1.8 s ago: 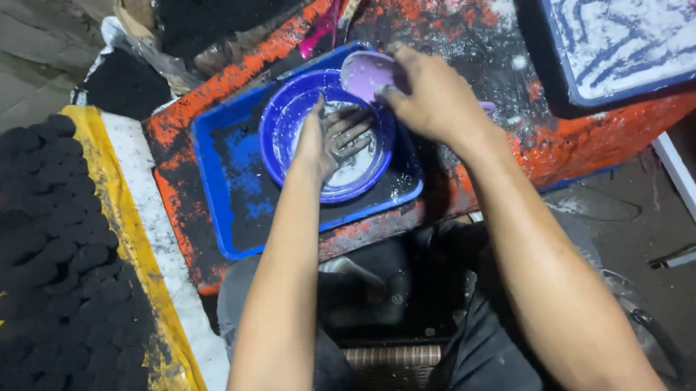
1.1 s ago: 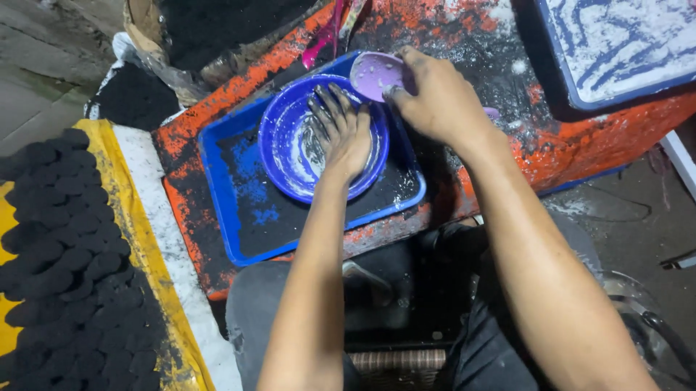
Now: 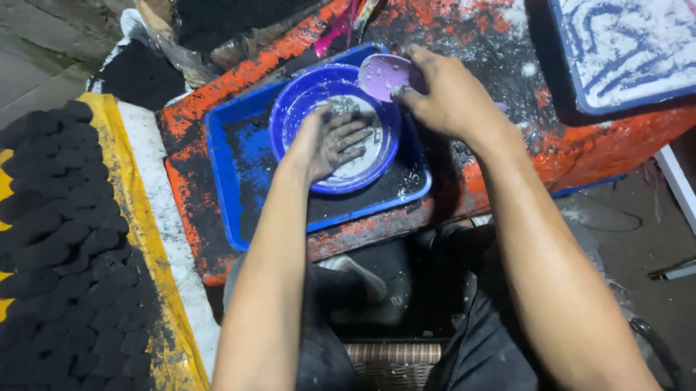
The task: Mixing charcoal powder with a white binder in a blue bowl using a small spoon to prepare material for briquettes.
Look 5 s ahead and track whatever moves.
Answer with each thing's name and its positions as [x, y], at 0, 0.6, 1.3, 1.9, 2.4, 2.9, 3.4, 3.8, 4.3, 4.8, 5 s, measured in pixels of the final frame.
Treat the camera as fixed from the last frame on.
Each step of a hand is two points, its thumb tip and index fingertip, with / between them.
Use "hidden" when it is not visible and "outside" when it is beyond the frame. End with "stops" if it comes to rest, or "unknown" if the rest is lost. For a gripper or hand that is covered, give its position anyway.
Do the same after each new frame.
lilac plastic spoon: [390, 78] [390, 81] [388, 76] [395, 74] [385, 76] [389, 76] [383, 78] [385, 80] [390, 71] [398, 51] [400, 53]
left hand: [332, 102]/[357, 116] [335, 90]/[362, 112] [363, 153]/[354, 124] [374, 144]/[381, 119] [370, 156]/[365, 133] [367, 119]/[348, 109] [365, 130]/[356, 93] [377, 150]/[364, 126] [360, 84]/[392, 114] [369, 90]/[357, 73] [373, 115]/[340, 90]
right hand: [400, 94]/[408, 46] [399, 95]/[407, 45] [396, 90]/[406, 41] [402, 90]/[409, 43] [393, 91]/[404, 43] [396, 89]/[400, 50] [391, 91]/[400, 45] [393, 92]/[400, 46] [401, 72]/[392, 79] [414, 58]/[399, 47] [416, 59]/[402, 38]

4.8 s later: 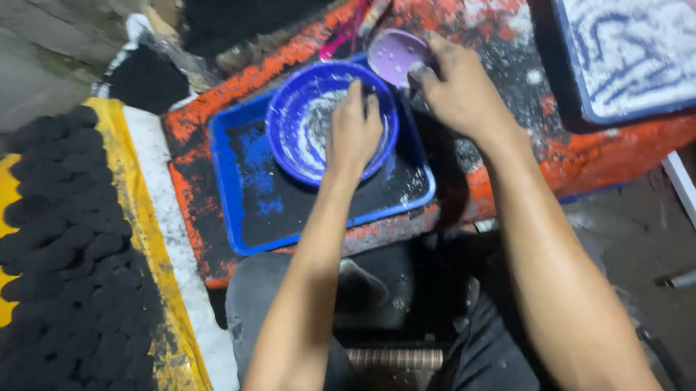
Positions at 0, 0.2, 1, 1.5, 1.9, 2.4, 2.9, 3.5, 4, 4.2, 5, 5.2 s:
round blue plastic bowl: [332, 124] [332, 124] [300, 129] [305, 129] [302, 155] [296, 146] [297, 147] [299, 147] [296, 148] [292, 148] [331, 155] [329, 155]
lilac plastic spoon: [402, 59] [405, 61] [313, 127] [313, 128] [326, 141] [274, 179] [277, 176] [272, 164] [283, 166] [283, 168] [349, 131] [367, 153]
left hand: [373, 97]/[361, 80] [376, 121]/[344, 95] [276, 149]/[252, 138] [275, 149]/[260, 132] [269, 156]/[259, 134] [281, 160]/[286, 143] [280, 153]/[284, 135] [273, 155]/[270, 129] [286, 173]/[256, 121] [287, 183]/[253, 112] [291, 156]/[281, 139] [290, 157]/[278, 141]
right hand: [418, 67]/[403, 56] [421, 68]/[406, 46] [304, 158]/[298, 115] [343, 39]/[314, 59] [350, 159]/[342, 125] [327, 156]/[316, 120] [325, 169]/[327, 127] [312, 130]/[303, 134] [278, 156]/[296, 145] [284, 160]/[303, 142] [361, 143]/[357, 114] [380, 167]/[381, 146]

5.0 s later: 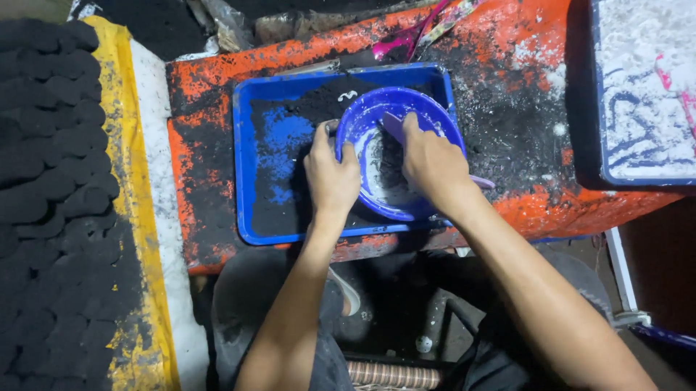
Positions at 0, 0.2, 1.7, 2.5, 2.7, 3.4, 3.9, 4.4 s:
lilac plastic spoon: [405, 135] [413, 161] [434, 200] [412, 130] [417, 132] [427, 195] [425, 143] [432, 150]
left hand: [345, 145]/[339, 124] [344, 146]/[336, 127] [344, 157]/[334, 141] [345, 150]/[336, 136] [347, 150]/[337, 133] [351, 153]/[345, 141] [347, 145]/[337, 133] [351, 148]/[337, 130]
right hand: [416, 149]/[413, 120] [425, 177]/[425, 157] [430, 203]/[441, 223] [434, 137]/[416, 119] [424, 137]/[410, 121] [409, 212]/[434, 201] [440, 145]/[446, 152] [436, 155]/[438, 160]

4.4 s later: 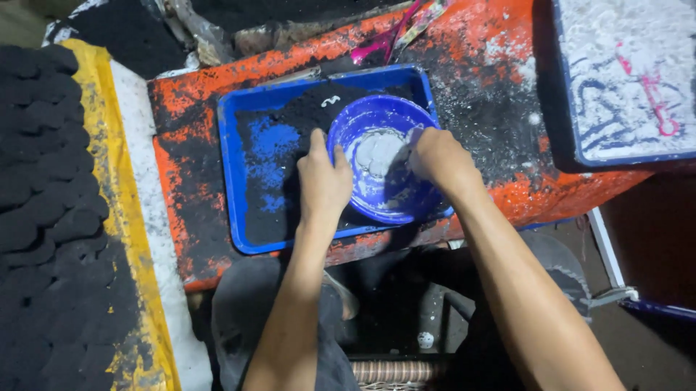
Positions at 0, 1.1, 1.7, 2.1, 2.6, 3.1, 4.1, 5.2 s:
lilac plastic spoon: [418, 147] [394, 158] [392, 135] [368, 164] [423, 157] [372, 170] [386, 192] [427, 134]
right hand: [422, 151]/[425, 156] [401, 177]/[400, 137] [413, 149]/[405, 122] [387, 173]/[385, 153] [438, 175]/[443, 161] [391, 174]/[384, 151] [398, 193]/[402, 187] [447, 141]/[436, 119]

